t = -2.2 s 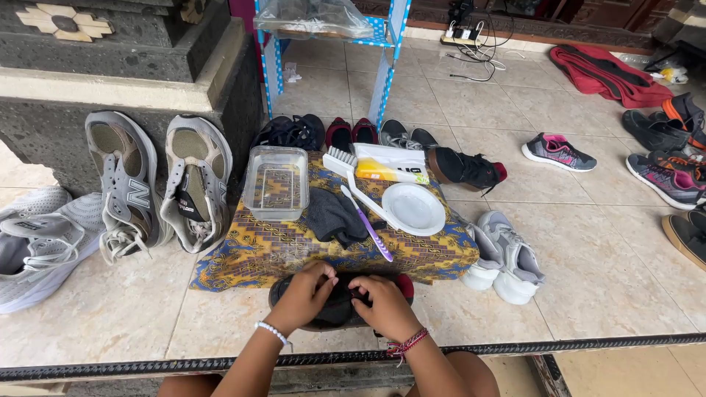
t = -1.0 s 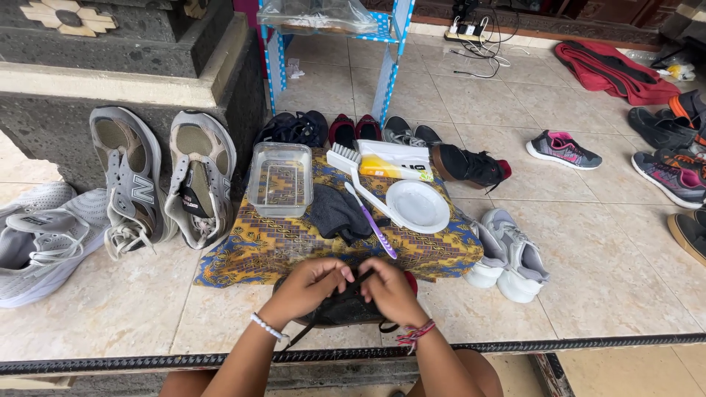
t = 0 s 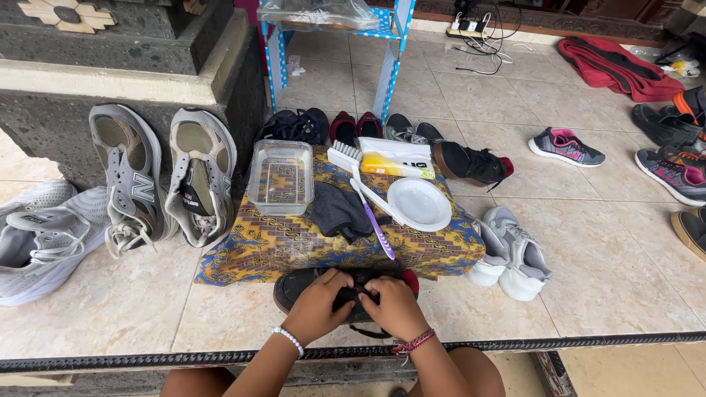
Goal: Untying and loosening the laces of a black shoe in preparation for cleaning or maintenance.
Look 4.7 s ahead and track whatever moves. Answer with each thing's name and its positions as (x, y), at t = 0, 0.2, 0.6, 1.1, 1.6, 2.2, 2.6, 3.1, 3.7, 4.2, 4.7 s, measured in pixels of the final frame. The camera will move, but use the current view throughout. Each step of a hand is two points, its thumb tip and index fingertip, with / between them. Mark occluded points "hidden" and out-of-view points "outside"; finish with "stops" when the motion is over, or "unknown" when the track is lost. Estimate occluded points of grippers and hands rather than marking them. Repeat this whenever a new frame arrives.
left hand: (350, 303)/(353, 289) (346, 294)/(349, 291) (335, 294)/(328, 300) (346, 287)/(313, 295) (323, 276)/(314, 288) (307, 276)/(314, 271) (348, 298)/(344, 291) (286, 257)/(292, 258) (340, 283)/(342, 273) (338, 303)/(349, 289) (339, 315)/(345, 302)
right hand: (360, 295)/(366, 295) (359, 295)/(367, 302) (360, 293)/(367, 305) (361, 295)/(362, 300) (361, 293)/(370, 300) (360, 289)/(371, 302) (361, 289)/(371, 302) (359, 289)/(369, 302) (366, 297)/(358, 303) (371, 294)/(358, 293) (357, 288)/(348, 284)

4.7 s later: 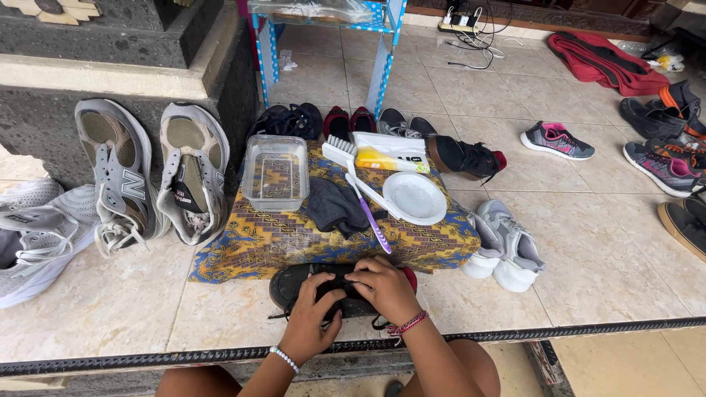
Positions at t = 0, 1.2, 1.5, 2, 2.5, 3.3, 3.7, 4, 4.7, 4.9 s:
left hand: (339, 310)/(345, 297) (352, 307)/(338, 277) (350, 306)/(336, 274) (351, 306)/(340, 280) (346, 302)/(341, 280) (351, 303)/(341, 278) (349, 303)/(343, 266) (349, 302)/(339, 284) (349, 302)/(343, 281) (349, 301)/(343, 279)
right hand: (357, 282)/(347, 278) (356, 272)/(352, 273) (357, 272)/(351, 267) (367, 271)/(357, 264) (346, 295)/(349, 293) (365, 263)/(354, 257) (350, 275)/(369, 290) (373, 259)/(364, 272) (360, 274)/(379, 292) (366, 273)/(365, 288)

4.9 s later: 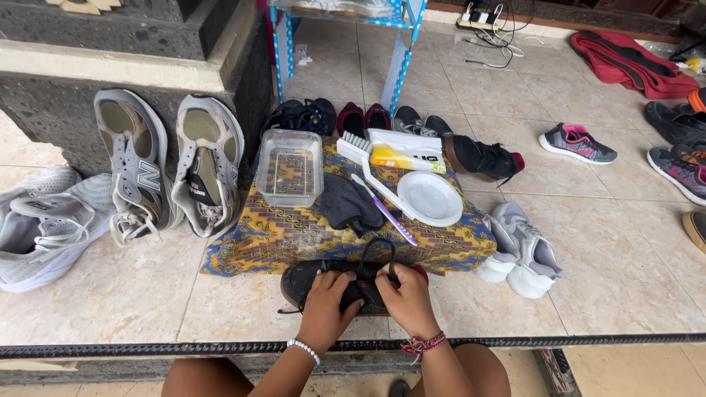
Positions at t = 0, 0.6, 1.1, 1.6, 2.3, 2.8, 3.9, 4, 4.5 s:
left hand: (361, 300)/(356, 278) (361, 300)/(357, 283) (353, 308)/(371, 311) (351, 309)/(343, 298) (347, 287)/(343, 273) (343, 280)/(339, 274) (343, 277)/(345, 274) (329, 270)/(334, 271) (350, 301)/(352, 291)
right hand: (380, 272)/(378, 288) (373, 257)/(365, 263) (390, 283)/(397, 246) (349, 294)/(357, 279) (354, 293)/(361, 275) (383, 277)/(377, 272) (376, 288)/(374, 270) (378, 292)/(373, 270) (384, 281)/(371, 281)

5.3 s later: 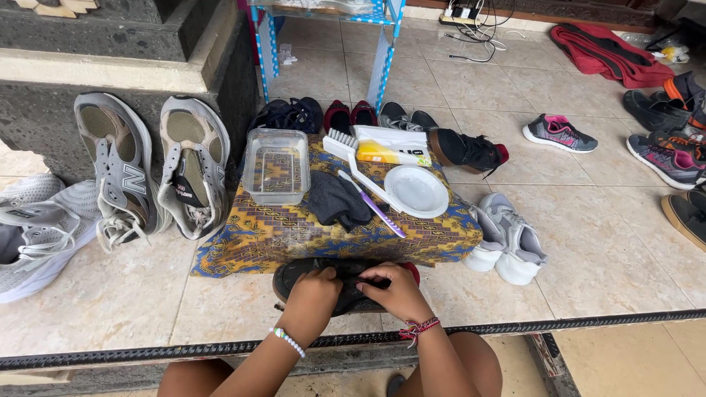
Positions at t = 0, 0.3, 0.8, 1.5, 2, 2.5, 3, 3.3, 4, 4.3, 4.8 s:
left hand: (327, 296)/(333, 296) (340, 275)/(343, 281) (332, 295)/(333, 291) (310, 275)/(310, 273) (344, 275)/(343, 264) (344, 266)/(337, 280) (332, 257)/(332, 277) (339, 276)/(339, 275) (345, 270)/(341, 245) (343, 266)/(346, 268) (344, 272)/(342, 244)
right hand: (359, 286)/(358, 279) (357, 285)/(358, 278) (357, 284)/(359, 279) (360, 286)/(357, 280) (370, 293)/(356, 287) (369, 284)/(359, 277) (369, 278)/(359, 269) stops

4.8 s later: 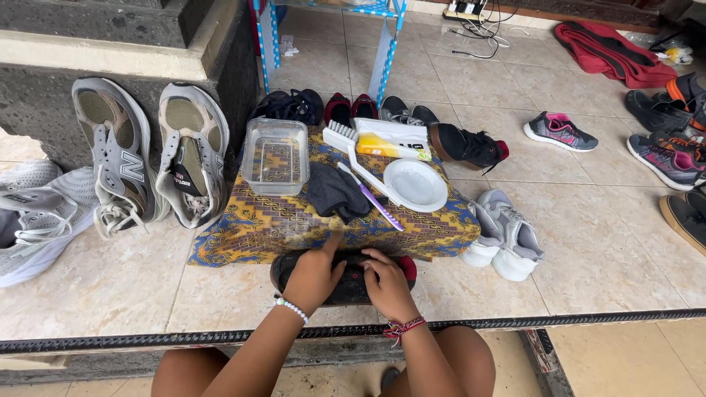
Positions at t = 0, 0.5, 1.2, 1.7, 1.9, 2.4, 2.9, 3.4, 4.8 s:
left hand: (340, 262)/(339, 234) (336, 228)/(343, 231) (341, 252)/(339, 262) (342, 247)/(342, 247) (341, 249)/(343, 252) (322, 230)/(333, 232) (339, 261)/(334, 265) (294, 256)/(288, 259) (314, 256)/(317, 251)
right hand: (368, 266)/(356, 268) (370, 266)/(357, 268) (367, 267)/(358, 268) (362, 266)/(372, 263) (360, 264)/(352, 253) (361, 262)/(354, 254) (360, 262)/(353, 254) (365, 257)/(358, 249) (366, 259)/(358, 250)

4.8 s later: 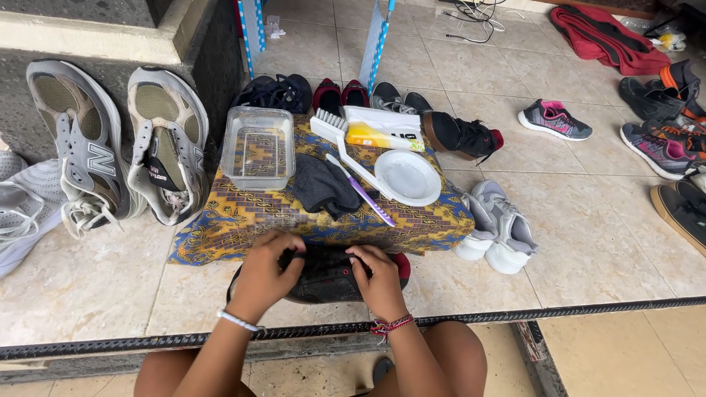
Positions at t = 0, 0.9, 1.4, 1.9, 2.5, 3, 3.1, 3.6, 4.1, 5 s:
left hand: (300, 256)/(304, 251) (321, 257)/(322, 259) (309, 238)/(309, 262) (314, 239)/(314, 260) (313, 235)/(324, 236) (313, 261)/(311, 258) (320, 251)/(324, 250) (316, 261)/(314, 249) (311, 238)/(323, 250) (267, 252)/(266, 235)

